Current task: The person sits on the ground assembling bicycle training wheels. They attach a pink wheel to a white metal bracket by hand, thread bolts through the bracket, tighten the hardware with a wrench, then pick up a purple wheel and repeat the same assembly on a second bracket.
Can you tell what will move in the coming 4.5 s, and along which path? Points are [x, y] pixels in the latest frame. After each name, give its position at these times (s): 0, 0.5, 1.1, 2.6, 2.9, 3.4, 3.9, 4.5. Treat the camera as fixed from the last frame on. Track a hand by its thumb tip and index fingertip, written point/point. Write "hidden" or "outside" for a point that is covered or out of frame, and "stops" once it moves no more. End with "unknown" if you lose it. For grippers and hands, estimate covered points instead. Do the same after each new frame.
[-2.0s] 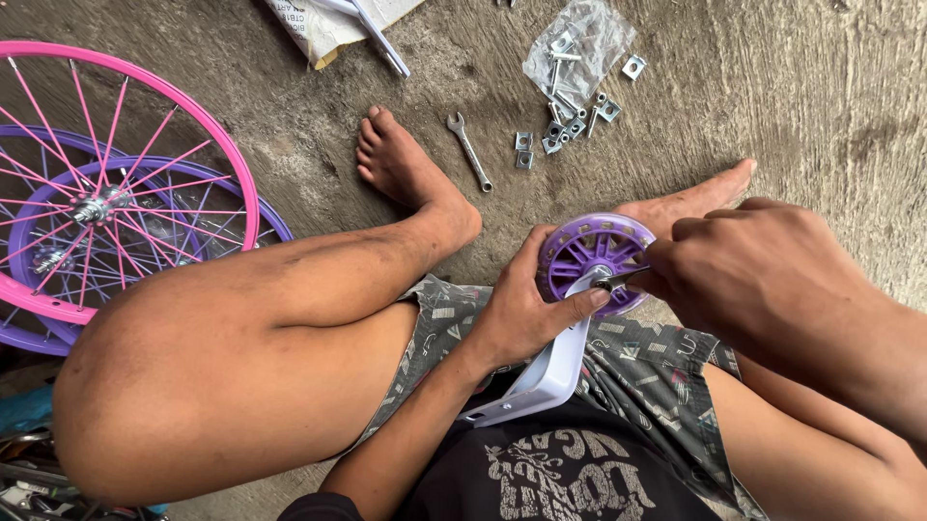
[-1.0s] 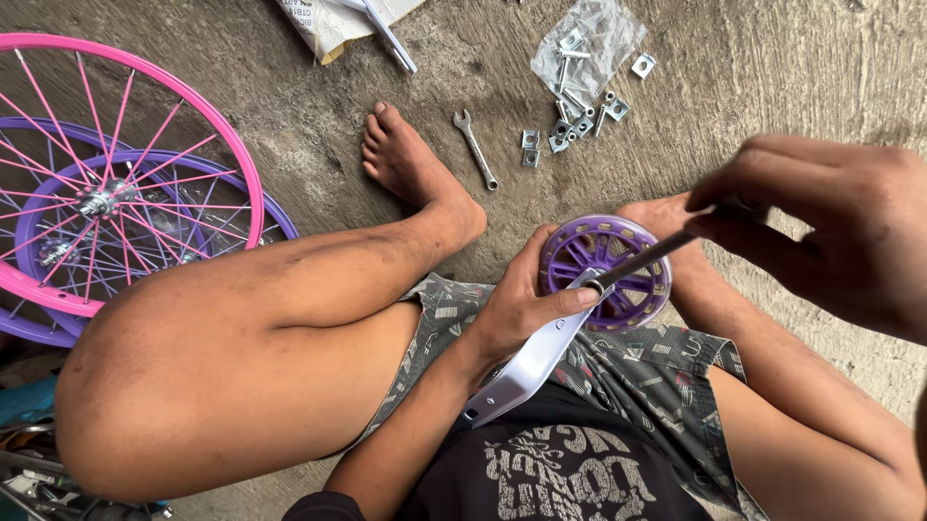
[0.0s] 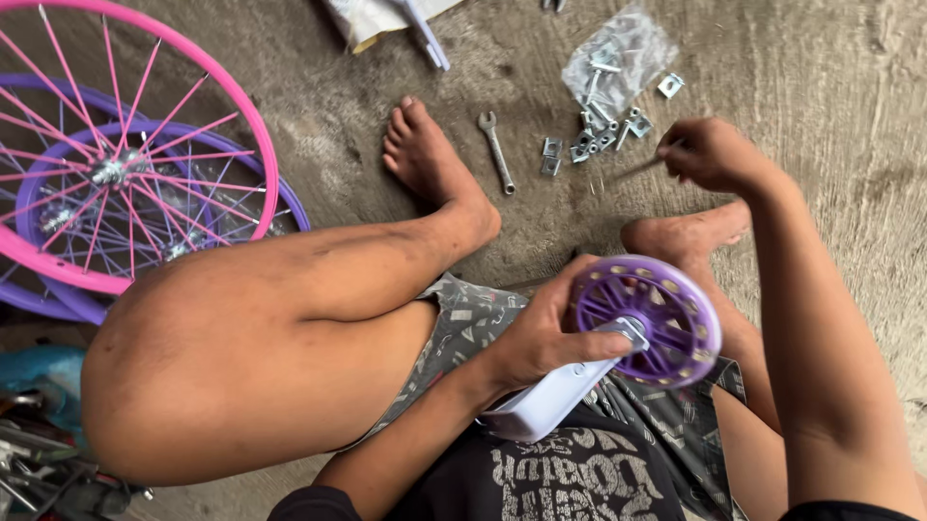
purple training wheel with white bracket: [632, 333] [658, 357] [543, 292] [580, 331] [579, 326] [558, 317] [567, 325] [564, 324]
silver combination wrench: [497, 152] [497, 152] [631, 161] [659, 213] [638, 205] [653, 232] [663, 227] [663, 231]
left hand: [625, 353]/[632, 284] [636, 379]/[652, 310] [495, 271]/[577, 256] [548, 306]/[622, 287] [546, 305]/[604, 287] [520, 292]/[587, 284] [525, 302]/[595, 293] [524, 296]/[602, 287]
right hand: [650, 144]/[654, 141] [489, 148]/[520, 121] [647, 196]/[635, 162] [650, 243]/[639, 262] [624, 231]/[620, 249] [632, 260]/[621, 267] [652, 245]/[634, 257] [648, 249]/[623, 261]

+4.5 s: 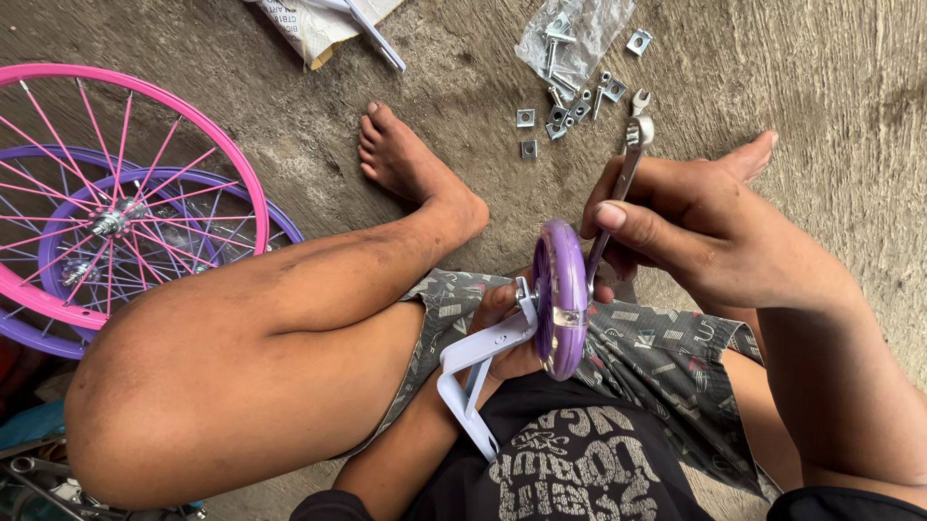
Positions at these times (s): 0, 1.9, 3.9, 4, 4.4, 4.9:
purple training wheel with white bracket: [550, 307] [569, 259] [603, 487] [612, 498] [581, 452] [583, 403]
silver combination wrench: [617, 198] [584, 155] hidden hidden [648, 404] [622, 327]
left hand: [505, 284]/[585, 264] [547, 255]/[576, 242] outside/[621, 512] outside [595, 509]/[607, 423] [584, 428]/[591, 379]

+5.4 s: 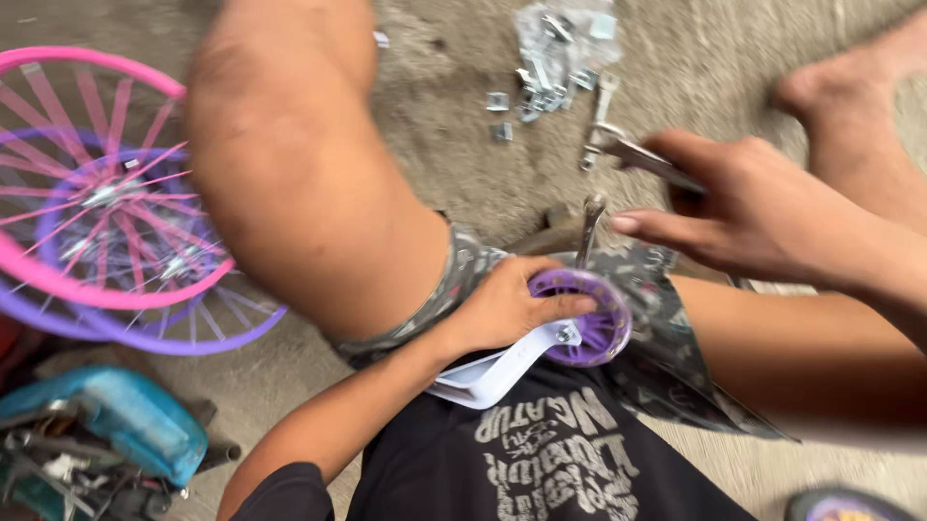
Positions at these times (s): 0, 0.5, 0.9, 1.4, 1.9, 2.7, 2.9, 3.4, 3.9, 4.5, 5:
purple training wheel with white bracket: [571, 327] [607, 311] [614, 300] [611, 313] [684, 284] [699, 254] [691, 244] [681, 223] [680, 233] [674, 214] [676, 230]
silver combination wrench: [588, 236] [619, 228] [626, 220] [626, 210] [731, 138] [778, 109] [770, 102] [697, 76] [717, 91] [690, 68] [703, 83]
large silver ring wrench: [652, 162] [616, 160] [637, 162] [672, 252] [786, 314] [739, 275] [737, 264] [704, 280] [733, 269] [719, 267] [764, 285]
left hand: [594, 303]/[593, 284] [630, 279]/[620, 281] [635, 273]/[632, 267] [639, 292]/[630, 278] [729, 261]/[709, 236] [750, 234]/[731, 199] [752, 228]/[729, 186] [729, 202]/[699, 164] [732, 218]/[697, 182] [724, 194]/[697, 160] [727, 214]/[696, 167]
right hand: [638, 230]/[664, 185] [598, 195]/[624, 199] [619, 194]/[639, 200] [695, 260]/[694, 237] [814, 331]/[829, 316] [795, 277]/[821, 240] [789, 282]/[823, 228] [713, 305]/[730, 315] [793, 310]/[807, 280] [731, 299]/[765, 301] [782, 328]/[816, 313]

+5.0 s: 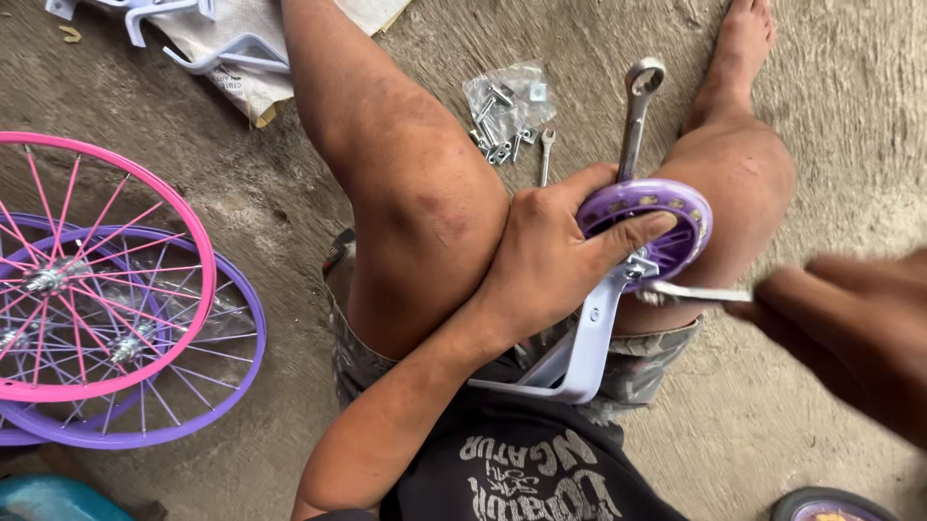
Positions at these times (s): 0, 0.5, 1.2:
silver combination wrench: [634, 130] [630, 128] [610, 133]
large silver ring wrench: [710, 294] [664, 262] [686, 328]
right hand: [732, 329]/[756, 312] [728, 271]/[739, 252] [687, 343]/[676, 352]

